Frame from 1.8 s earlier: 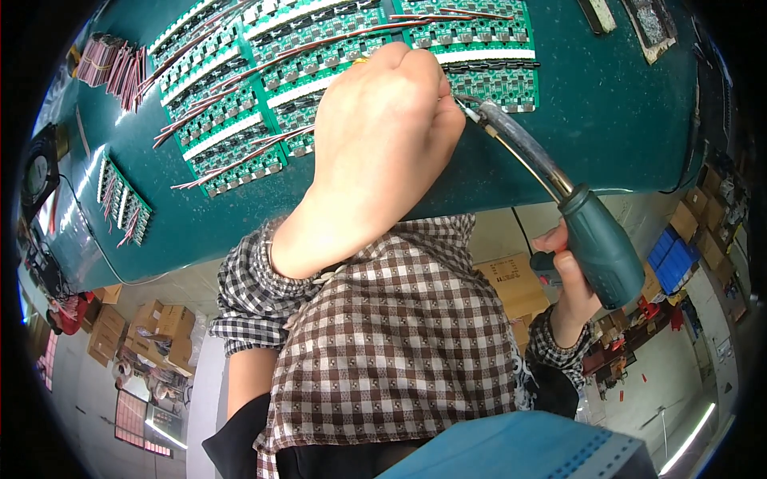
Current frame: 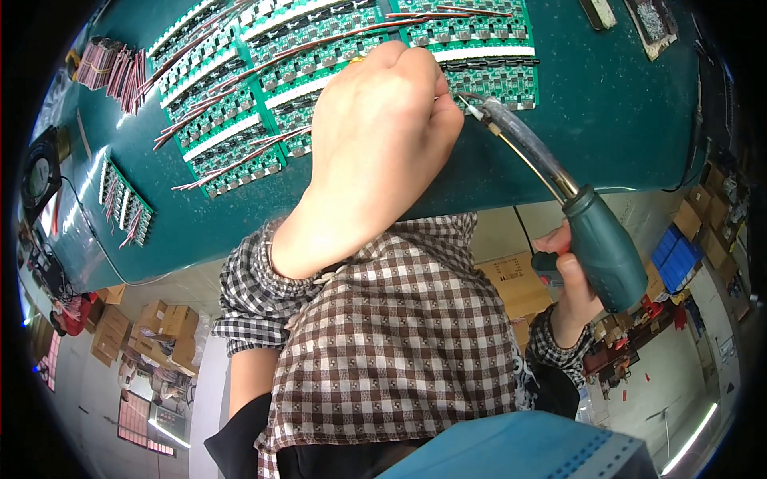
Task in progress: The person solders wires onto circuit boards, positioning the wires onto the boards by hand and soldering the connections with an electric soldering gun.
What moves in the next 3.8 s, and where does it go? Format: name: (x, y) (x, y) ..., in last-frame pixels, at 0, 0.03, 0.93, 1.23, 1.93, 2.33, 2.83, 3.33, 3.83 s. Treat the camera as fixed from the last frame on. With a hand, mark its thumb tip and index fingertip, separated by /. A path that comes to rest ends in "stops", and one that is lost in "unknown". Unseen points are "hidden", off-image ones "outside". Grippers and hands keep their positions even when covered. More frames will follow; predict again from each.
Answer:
teal electric soldering gun: (591, 228) (593, 227) (631, 149) (649, 161) (716, 233) (723, 242) (719, 248) (718, 249) (705, 233)
green circuit board panel with wires: (482, 50) (482, 50) (448, 39) (483, 35) (496, 45) (504, 50) (480, 53) (471, 58) (472, 57)
right hand: (556, 257)/(563, 214) (560, 256)/(565, 214) (652, 165)/(627, 130) (643, 179)/(634, 121) (661, 170)/(705, 131) (661, 190)/(709, 146) (651, 193)/(708, 146) (654, 194)/(705, 149) (637, 173)/(693, 143)

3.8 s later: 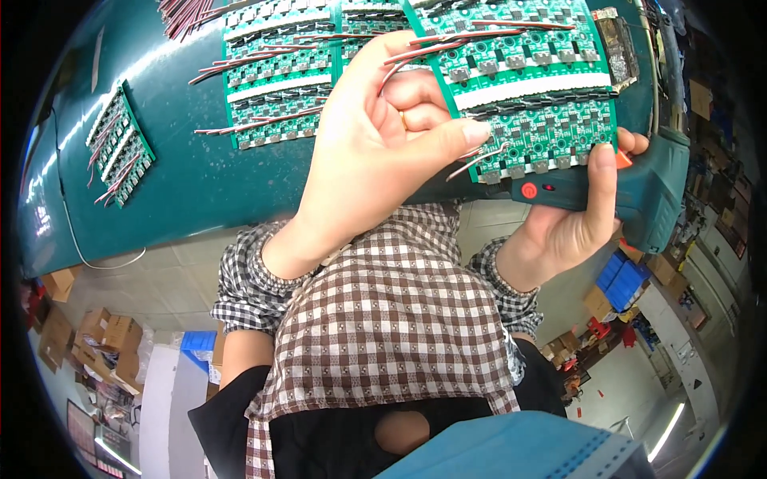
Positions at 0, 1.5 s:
teal electric soldering gun: (650, 182) (598, 156)
green circuit board panel with wires: (521, 74) (500, 76)
left hand: (476, 136)/(440, 38) (447, 105)/(470, 55)
right hand: (603, 149)/(636, 136) (580, 142)/(585, 126)

